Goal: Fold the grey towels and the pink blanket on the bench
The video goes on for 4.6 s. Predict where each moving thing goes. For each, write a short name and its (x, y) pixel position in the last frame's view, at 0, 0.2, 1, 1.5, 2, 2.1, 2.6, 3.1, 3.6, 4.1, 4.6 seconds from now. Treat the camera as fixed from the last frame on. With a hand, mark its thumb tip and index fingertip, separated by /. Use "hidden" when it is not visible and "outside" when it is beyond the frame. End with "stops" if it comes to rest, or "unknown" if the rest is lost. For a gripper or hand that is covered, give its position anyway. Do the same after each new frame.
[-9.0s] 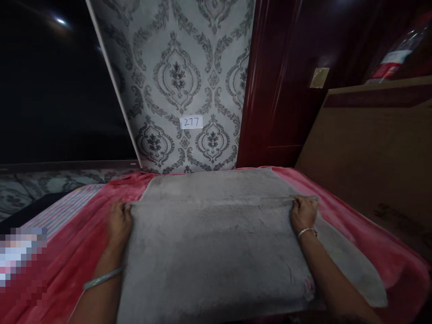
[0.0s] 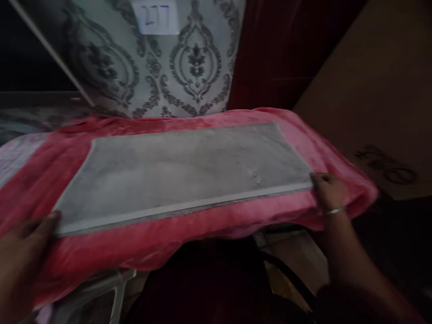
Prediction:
grey towel with embroidered motif: (186, 171) (175, 173) (186, 157) (186, 157) (186, 157) (186, 157) (186, 157) (186, 157) (193, 169) (188, 167) (187, 170)
right hand: (313, 174)/(312, 181) (314, 170)/(314, 177) (263, 155)/(264, 141) (220, 159)/(216, 148) (255, 131)/(256, 125) (257, 130)/(259, 125) (226, 141)/(226, 133) (220, 152)/(220, 143) stops

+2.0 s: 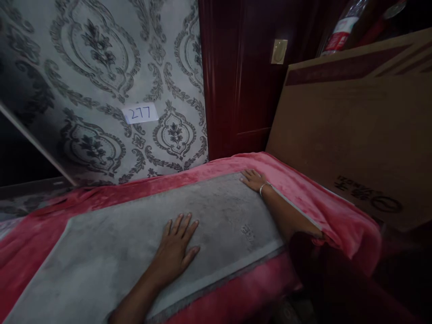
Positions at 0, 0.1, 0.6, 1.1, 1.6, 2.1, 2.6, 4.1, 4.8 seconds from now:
grey towel with embroidered motif: (159, 241) (159, 241) (159, 241) (159, 241) (173, 256) (169, 250) (172, 245) (182, 242) (156, 237)
left hand: (194, 246)/(198, 223) (195, 246)/(198, 223) (201, 254)/(200, 226) (107, 229)/(104, 219) (83, 231)/(76, 231) (76, 224)/(77, 231) (79, 221)/(76, 217) outside/(148, 320) (195, 246)/(197, 226)
right hand: (240, 179)/(240, 172) (242, 177)/(243, 171) (214, 195)/(213, 185) (210, 207)/(209, 196) (208, 206)/(208, 195) (207, 205)/(207, 194) (209, 205)/(208, 194) (190, 299)/(190, 304) (227, 238)/(221, 225)

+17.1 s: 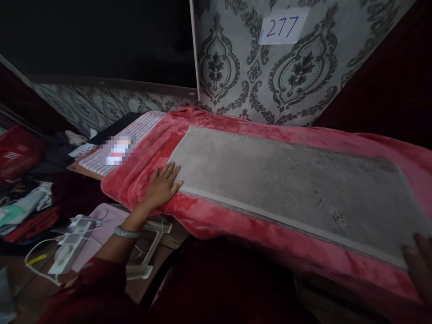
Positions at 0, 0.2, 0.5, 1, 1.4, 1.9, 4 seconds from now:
grey towel with embroidered motif: (280, 178) (280, 178) (271, 179) (272, 174) (267, 172) (252, 170) (249, 172)
left hand: (180, 182)/(179, 167) (192, 194)/(194, 180) (212, 198)/(218, 192) (208, 192)/(212, 194) (210, 194)/(217, 192) (252, 203)/(258, 211) (172, 182)/(174, 174)

